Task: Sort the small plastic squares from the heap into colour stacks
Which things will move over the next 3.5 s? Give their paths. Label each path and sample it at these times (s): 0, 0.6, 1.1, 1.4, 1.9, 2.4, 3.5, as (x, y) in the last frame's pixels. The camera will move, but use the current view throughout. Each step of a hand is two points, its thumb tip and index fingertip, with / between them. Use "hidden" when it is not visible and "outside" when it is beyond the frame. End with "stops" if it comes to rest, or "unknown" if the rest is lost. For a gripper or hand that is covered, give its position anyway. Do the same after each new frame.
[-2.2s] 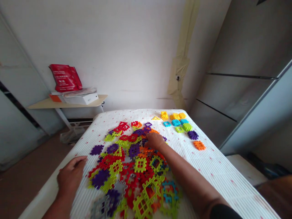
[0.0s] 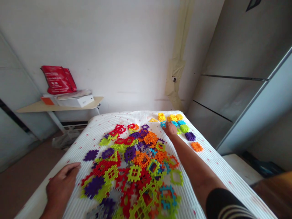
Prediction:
light blue plastic square: hidden hidden hidden hidden hidden (169, 137) (163, 127)
right hand: (164, 126)/(166, 125) (164, 127)/(165, 126) (162, 128)/(161, 126) (153, 154)/(152, 151) (154, 151)/(152, 147) (173, 137)/(172, 135) (168, 129)/(167, 127)

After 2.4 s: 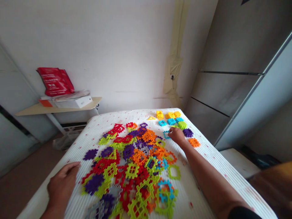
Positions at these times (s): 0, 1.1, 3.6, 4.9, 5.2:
light blue plastic square: (167, 134) (161, 125) (161, 122) stops
right hand: (171, 134)/(170, 132) (165, 126)/(165, 125) (160, 124)/(163, 121) (160, 125)/(162, 120) (170, 146)/(168, 146)

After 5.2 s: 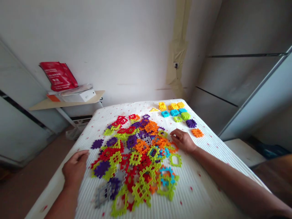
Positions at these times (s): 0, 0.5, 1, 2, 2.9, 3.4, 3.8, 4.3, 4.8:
light blue plastic square: (166, 152) (166, 152) (165, 152) (170, 142) (180, 128) (178, 136) (178, 135) (173, 123) (164, 112)
light blue plastic square: hidden hidden hidden (163, 143) (165, 149) stops
left hand: (86, 154)/(86, 152) (144, 154)/(148, 149) (148, 152)/(153, 150) (142, 155)/(149, 154) (141, 156)/(148, 157) stops
right hand: (172, 136)/(170, 136) (168, 160)/(165, 157) (166, 157)/(167, 157) (174, 140)/(171, 143) (185, 129)/(182, 127) (186, 135)/(181, 135) (178, 140)/(180, 135) (175, 128)/(175, 123) (165, 114)/(167, 113)

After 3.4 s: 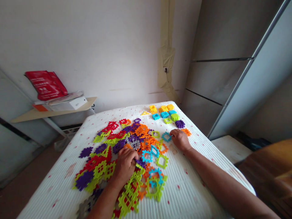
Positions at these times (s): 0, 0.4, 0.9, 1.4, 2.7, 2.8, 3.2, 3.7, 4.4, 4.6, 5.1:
light blue plastic square: (167, 137) (167, 136) (162, 125) (154, 115) (155, 116) (155, 116) (155, 116) (155, 116) (155, 116) (155, 116) hidden
light blue plastic square: (155, 151) (155, 151) (155, 151) (155, 151) (154, 151) (154, 149) (165, 131) (165, 130) (165, 128) (160, 119) (154, 115)
right hand: (175, 135)/(170, 136) (168, 141)/(169, 136) (164, 129)/(164, 125) (155, 117)/(157, 116) (155, 151)/(149, 147) (155, 148)/(150, 145) (167, 128)/(165, 127) (168, 130)/(166, 127) (166, 131)/(167, 126) (160, 122)/(162, 119) (156, 116)/(157, 114)

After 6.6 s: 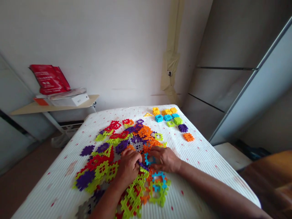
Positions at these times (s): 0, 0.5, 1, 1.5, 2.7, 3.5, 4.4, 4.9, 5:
light blue plastic square: (148, 159) (150, 156) (148, 155) (147, 156) (159, 117) stops
left hand: (134, 164)/(140, 163) (135, 164)/(141, 164) (140, 157)/(142, 150) (138, 157)/(141, 157) (139, 155)/(141, 155) (138, 155)/(142, 156) (83, 152)/(88, 147) (74, 169)/(77, 165) (75, 169)/(79, 165)
right hand: (152, 167)/(149, 158) (152, 163)/(152, 161) (153, 153)/(151, 156) (151, 161)/(150, 157) (160, 119)/(162, 117) (159, 119)/(160, 116) (167, 154)/(165, 151) (163, 154)/(164, 152) (163, 154)/(164, 152)

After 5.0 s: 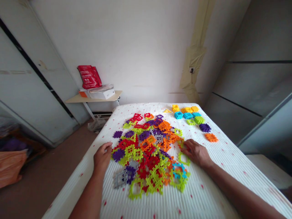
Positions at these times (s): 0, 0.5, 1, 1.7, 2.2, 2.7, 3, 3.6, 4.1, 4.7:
right hand: (183, 148)/(183, 147) (181, 152)/(178, 147) (182, 151)/(179, 146) (183, 148)/(179, 146) (183, 148)/(180, 147) (183, 147)/(180, 146) (183, 147)/(180, 146) (183, 147)/(179, 146) (184, 146)/(181, 147) (176, 131)/(175, 129)

